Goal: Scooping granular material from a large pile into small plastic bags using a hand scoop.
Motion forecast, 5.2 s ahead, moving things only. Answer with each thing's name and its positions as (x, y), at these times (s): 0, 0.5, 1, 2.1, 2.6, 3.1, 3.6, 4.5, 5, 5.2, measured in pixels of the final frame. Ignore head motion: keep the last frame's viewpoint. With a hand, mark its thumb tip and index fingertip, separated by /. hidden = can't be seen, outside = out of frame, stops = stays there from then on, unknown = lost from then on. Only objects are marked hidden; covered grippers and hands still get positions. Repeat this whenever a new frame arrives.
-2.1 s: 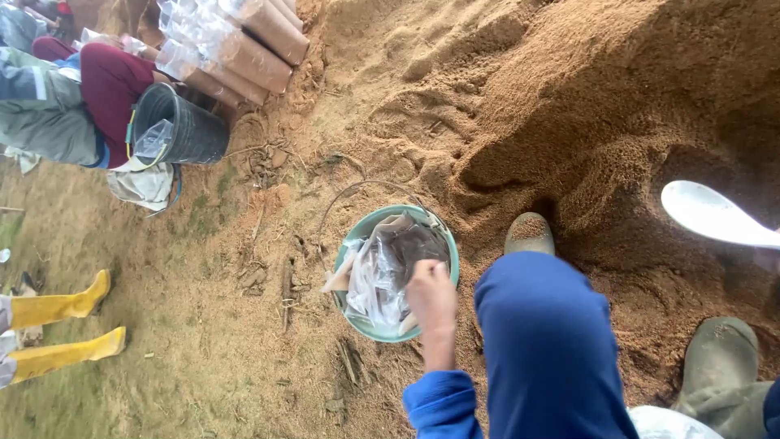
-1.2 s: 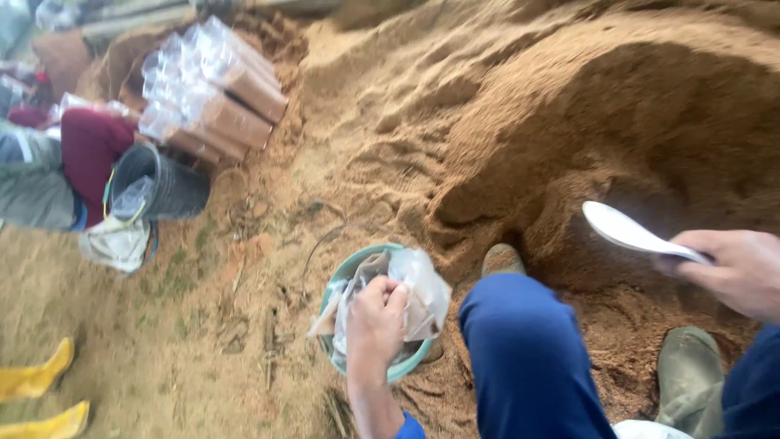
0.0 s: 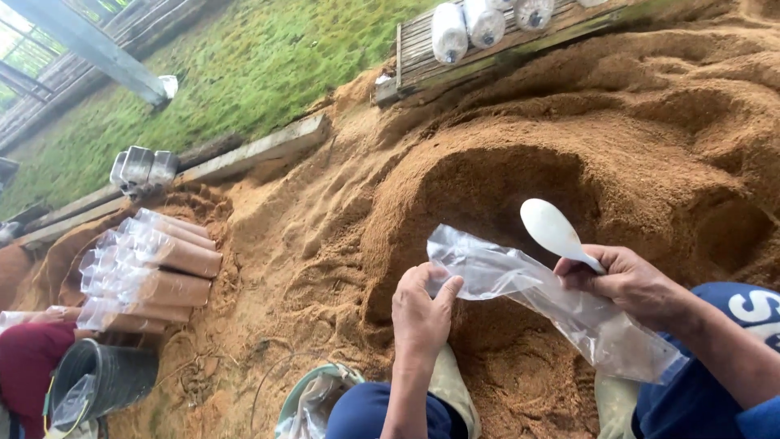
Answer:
white plastic scoop: (557, 234) (536, 246) (526, 251) (525, 259) (524, 262) (530, 265) (516, 282) (522, 225) (537, 241) (527, 248)
clear plastic bag: (555, 299) (566, 333) (533, 312) (536, 327) (536, 331) (537, 332) (522, 342) (499, 318) (524, 299) (526, 297)
left hand: (458, 282)/(435, 282) (551, 319)/(540, 331) (612, 393)/(545, 342) (561, 338)/(493, 329) (499, 315)/(498, 323) (506, 310)/(501, 314) (470, 327)/(462, 320) (465, 316)/(458, 336) (500, 306)/(500, 324) (506, 305)/(506, 319)
right hand: (572, 289)/(559, 281) (548, 286)/(544, 288) (555, 285)/(553, 287) (551, 292)/(545, 291) (553, 297)/(548, 296) (558, 294)/(560, 276) (557, 317)/(531, 280) (560, 241)/(537, 230) (551, 267)/(549, 246) (554, 272)/(551, 234)

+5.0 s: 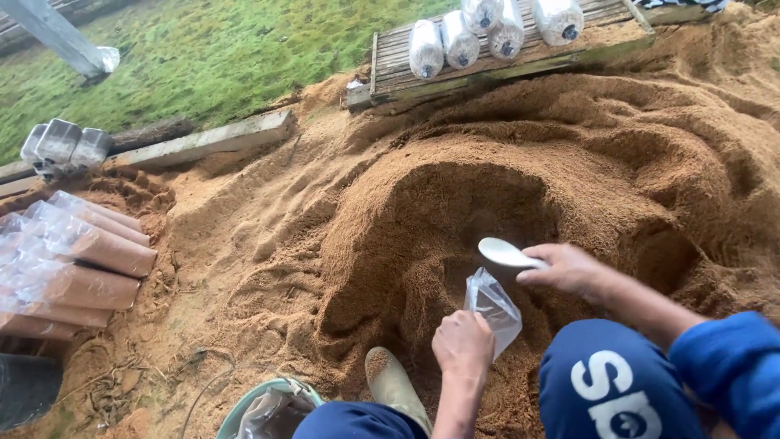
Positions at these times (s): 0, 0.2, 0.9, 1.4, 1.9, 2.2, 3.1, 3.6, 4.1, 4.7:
white plastic scoop: (508, 255) (497, 261) (500, 259) (495, 268) (544, 262) (586, 277) (540, 255) (527, 292) (499, 295) (505, 304)
clear plastic bag: (494, 311) (495, 309) (497, 311) (499, 316) (492, 303) (491, 297) (498, 303) (482, 312) (494, 309) (479, 350)
left hand: (470, 318)/(469, 336) (476, 317)/(475, 331) (475, 322)/(478, 336) (489, 334)/(486, 342) (466, 318)/(465, 310) (471, 318)/(472, 303) (479, 311)/(461, 286) (485, 311)/(464, 284) (497, 313)/(462, 292) (465, 386)/(459, 378)
right hand: (521, 281)/(519, 260) (521, 285)/(519, 248) (505, 280)/(513, 262) (524, 294)/(516, 262) (559, 282)/(552, 273) (595, 291)/(597, 283) (558, 265)/(562, 252) (553, 292)/(549, 302) (523, 298)/(514, 291) (547, 291)/(538, 292)

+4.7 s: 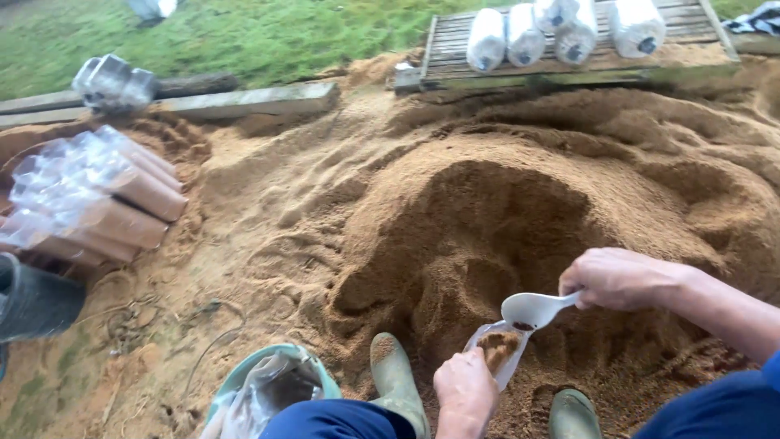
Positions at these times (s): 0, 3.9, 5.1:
white plastic scoop: (535, 310) (524, 294) (502, 359)
clear plastic bag: (497, 350) (514, 380) (494, 364)
left hand: (478, 382)/(472, 373) (493, 372)/(495, 388) (520, 392)/(451, 342)
right hand: (583, 304)/(572, 304) (531, 300)/(536, 309) (543, 373)/(546, 375)

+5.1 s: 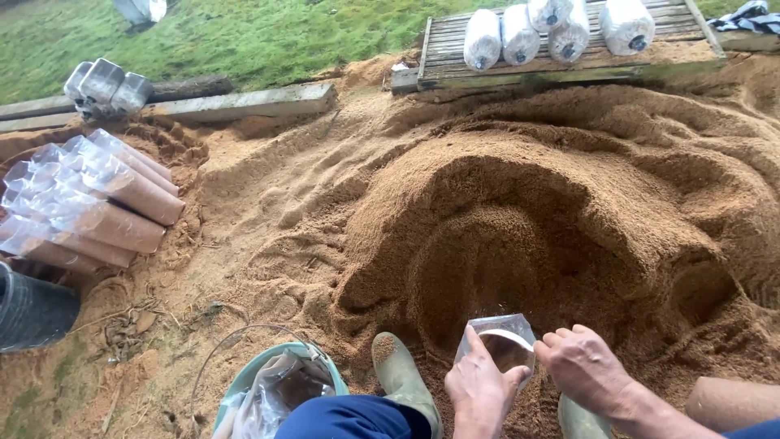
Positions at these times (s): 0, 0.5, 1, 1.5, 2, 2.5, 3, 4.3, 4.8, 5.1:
white plastic scoop: (509, 340) (513, 365) (507, 354) (507, 349) (505, 342) (508, 345) (548, 308) (525, 286) (549, 286) (550, 313)
clear plastic bag: (502, 345) (510, 362) (516, 367) (515, 364) (516, 359) (522, 363) (530, 377) (519, 352) stops
left hand: (528, 370)/(459, 326) (481, 366)/(469, 367) (487, 387)/(472, 375) (500, 400)/(472, 369) (484, 370)/(471, 363) (484, 372)/(476, 367) (488, 357)/(483, 362) (488, 365)/(488, 377) (487, 355)/(494, 366) (491, 349)/(493, 362)
right hand: (549, 351)/(552, 353) (543, 369)/(545, 371) (555, 353)/(546, 362) (550, 345)/(544, 351) (545, 343)/(539, 343) (545, 334)/(536, 336) (596, 296)/(594, 311) (542, 297)/(536, 300) (582, 304)/(570, 305) (586, 328)/(572, 333)

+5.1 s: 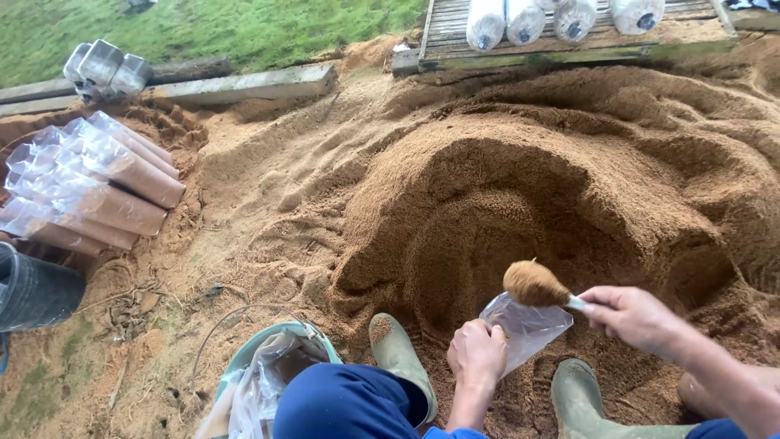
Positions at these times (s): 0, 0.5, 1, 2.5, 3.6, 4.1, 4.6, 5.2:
white plastic scoop: (551, 293) (539, 293) (564, 338) (521, 438) (521, 268) (532, 283) (549, 340) (555, 298)
clear plastic bag: (524, 330) (520, 326) (519, 323) (455, 275) (488, 261) (505, 288) (538, 341) (549, 323)
left hand: (490, 328)/(492, 340) (485, 332)/(485, 340) (479, 330)/(479, 340) (468, 294)/(475, 309) (469, 296)/(475, 307) (483, 309)/(489, 322) (493, 323)/(500, 333) (500, 332)/(507, 341)
right hand: (587, 308)/(573, 313) (588, 302)/(585, 309) (591, 345)/(594, 351) (539, 419)/(543, 420) (537, 283)/(534, 293) (553, 283)/(551, 291) (575, 332)/(578, 341) (577, 299)/(579, 312)

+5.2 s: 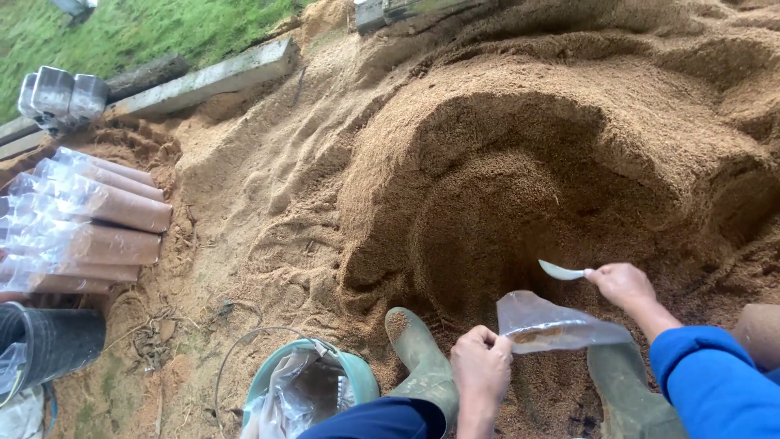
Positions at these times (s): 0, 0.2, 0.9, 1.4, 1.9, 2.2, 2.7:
white plastic scoop: (564, 271) (564, 275) (582, 267) (553, 243) (558, 241) (575, 251) (592, 304)
clear plastic bag: (555, 326) (559, 327) (558, 334) (554, 341) (557, 344) (563, 336) (566, 344)
left hand: (501, 343)/(509, 353) (500, 340)/(508, 351) (508, 340)/(498, 337) (521, 362)/(525, 350) (519, 361)/(525, 325) (509, 349)/(524, 324) (514, 360)/(527, 317)
right hand: (589, 269)/(593, 281) (587, 278)/(592, 290) (596, 287)/(597, 288) (560, 253)/(561, 249) (586, 263)/(580, 257) (609, 273)/(602, 266) (641, 329)/(624, 318)

